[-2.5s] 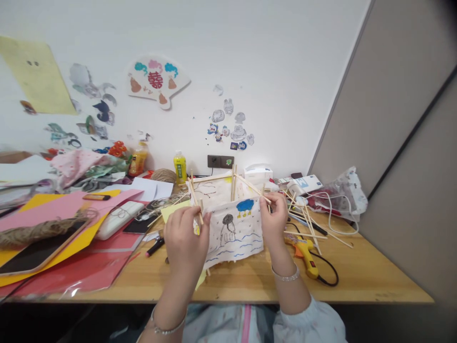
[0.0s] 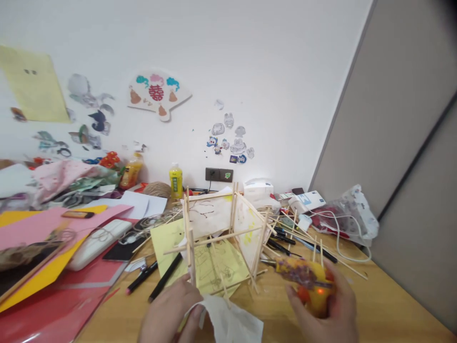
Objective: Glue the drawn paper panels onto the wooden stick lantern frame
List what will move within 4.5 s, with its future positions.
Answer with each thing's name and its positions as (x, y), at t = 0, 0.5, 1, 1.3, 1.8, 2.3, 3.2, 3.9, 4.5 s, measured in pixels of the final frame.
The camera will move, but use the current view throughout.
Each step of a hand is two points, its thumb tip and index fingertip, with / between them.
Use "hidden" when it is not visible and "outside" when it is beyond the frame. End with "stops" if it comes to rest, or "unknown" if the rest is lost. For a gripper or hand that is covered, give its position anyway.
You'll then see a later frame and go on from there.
paper panel with jellyfish and blue cloud drawing: (230, 321) (227, 325) (229, 328) (231, 330) (236, 331) (239, 330) stops
yellow hot glue gun: (310, 280) (247, 265) (245, 267) (251, 267) (260, 266) (268, 264) (280, 259) (289, 258) (293, 256)
left hand: (196, 303)/(207, 305) (201, 312)/(212, 316) (205, 314)/(213, 322) (205, 312)/(213, 321) (205, 314)/(214, 322) stops
right hand: (293, 280)/(324, 259) (249, 269)/(261, 252) (249, 272)/(261, 255) (254, 270)/(266, 253) (259, 270)/(271, 254) (264, 269)/(279, 252) (274, 263)/(295, 246) (283, 264)/(305, 246) (282, 258)/(308, 245)

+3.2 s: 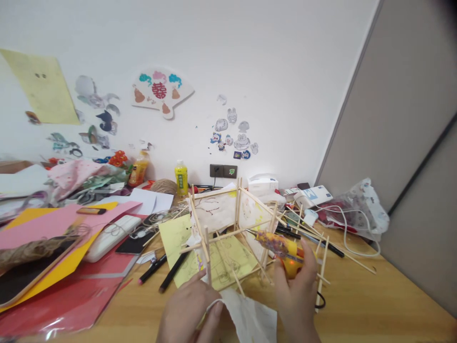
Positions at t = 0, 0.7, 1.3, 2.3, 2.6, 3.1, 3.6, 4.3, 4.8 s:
paper panel with jellyfish and blue cloud drawing: (247, 317) (247, 317) (248, 318) (249, 316) (255, 317) (268, 305) (272, 303) (250, 270) (250, 270)
yellow hot glue gun: (286, 252) (295, 250) (300, 249) (303, 257) (321, 255) (339, 263) stops
left hand: (214, 303)/(224, 309) (215, 303)/(225, 310) (214, 301)/(225, 309) (216, 301)/(225, 310) (220, 295)/(228, 292) (245, 287)/(249, 274) (233, 286)/(235, 284) (212, 252)/(215, 249) (208, 248)/(210, 247)
right hand: (280, 256)/(301, 240) (289, 257)/(311, 240) (288, 252)/(314, 239) (292, 259)/(314, 249) (308, 253)/(340, 241) (315, 293)/(297, 270) (308, 263)/(301, 263) (282, 226)/(281, 230) (280, 225)/(279, 230)

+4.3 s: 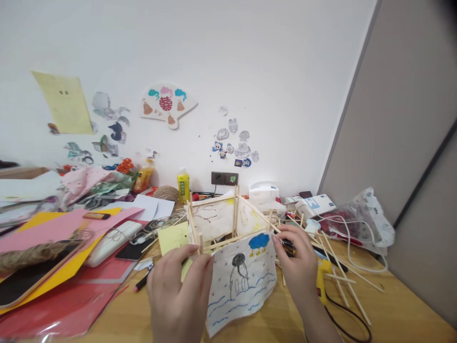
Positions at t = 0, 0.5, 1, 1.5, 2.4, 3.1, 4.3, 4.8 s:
paper panel with jellyfish and blue cloud drawing: (241, 280) (241, 280) (245, 279) (245, 284) (232, 277) (231, 277) (229, 277) (226, 279)
left hand: (205, 260)/(207, 257) (200, 256)/(202, 255) (207, 278)/(202, 280) (216, 287)/(211, 293) (196, 260)/(191, 272) (196, 251)/(188, 271) (204, 248)/(184, 249) (205, 245)/(182, 247)
right hand: (277, 236)/(276, 240) (275, 235)/(274, 240) (278, 240)/(279, 245) (279, 244)/(282, 249) (269, 235)/(269, 239) (268, 231)/(266, 236) (255, 233)/(267, 236) (234, 237)/(247, 231)

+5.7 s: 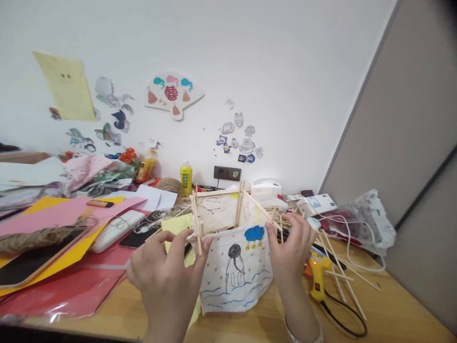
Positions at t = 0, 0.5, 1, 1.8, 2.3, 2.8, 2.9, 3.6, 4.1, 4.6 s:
paper panel with jellyfish and blue cloud drawing: (236, 269) (236, 268) (237, 266) (240, 261) (241, 256) (238, 256) (237, 256) (234, 254) (229, 249) (226, 249)
left hand: (206, 237)/(188, 234) (204, 236)/(190, 239) (205, 272)/(180, 268) (218, 291)/(208, 302) (211, 289)/(206, 305) (207, 285)/(202, 300) (209, 284)/(202, 297) (207, 283)/(198, 283) (201, 278)/(192, 279) (198, 275)/(191, 281)
right hand: (270, 221)/(281, 216) (271, 221)/(275, 219) (271, 253)/(284, 242) (259, 264)/(262, 256) (260, 260)/(264, 260) (257, 263)/(256, 248) (253, 267)/(256, 250) (252, 270)/(255, 250) (251, 269)/(252, 261) (253, 268)/(254, 268)

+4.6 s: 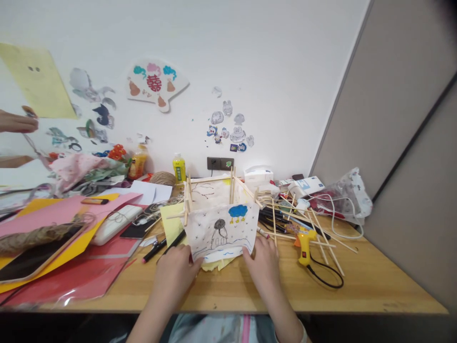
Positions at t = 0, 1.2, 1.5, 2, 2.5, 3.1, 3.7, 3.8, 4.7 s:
yellow hot glue gun: (305, 243) (305, 243) (305, 243) (305, 243) (305, 243) (305, 243) (309, 238) (314, 240) (304, 265)
left hand: (197, 256)/(191, 262) (197, 256)/(192, 262) (205, 256)/(193, 257) (204, 255)/(193, 254) (204, 254)/(194, 251) (207, 266)/(206, 268) (209, 261)/(208, 265) (206, 259)/(208, 263) (203, 260)/(207, 259)
right hand: (247, 246)/(248, 245) (244, 244)/(247, 240) (238, 249)/(246, 237) (238, 249)/(247, 241) (239, 249)/(244, 241) (278, 237)/(285, 232) (303, 239)/(323, 231) (302, 237)/(329, 233) (277, 266)/(284, 252)

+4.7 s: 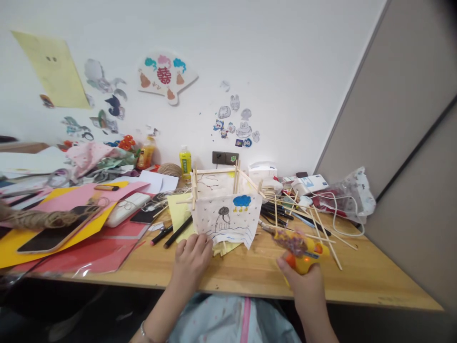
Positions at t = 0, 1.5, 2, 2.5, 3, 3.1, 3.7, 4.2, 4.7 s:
paper panel with jellyfish and blue cloud drawing: (226, 220) (228, 215) (232, 216) stops
yellow hot glue gun: (303, 250) (240, 270) (236, 258) (233, 251) (232, 252) (234, 252) (242, 250) (251, 252) (256, 251)
left hand: (207, 245)/(210, 245) (207, 233)/(209, 236) (206, 225)/(210, 224) (210, 225)/(212, 225) (210, 220)/(212, 220) (210, 219)/(212, 220) (212, 220)/(218, 217) stops
right hand: (276, 254)/(284, 243) (245, 269)/(238, 252) (242, 261)/(240, 252) (241, 259)/(241, 245) (243, 259)/(242, 245) (244, 259)/(242, 247) (253, 258)/(250, 247) (258, 259)/(257, 249) (261, 258)/(262, 249)

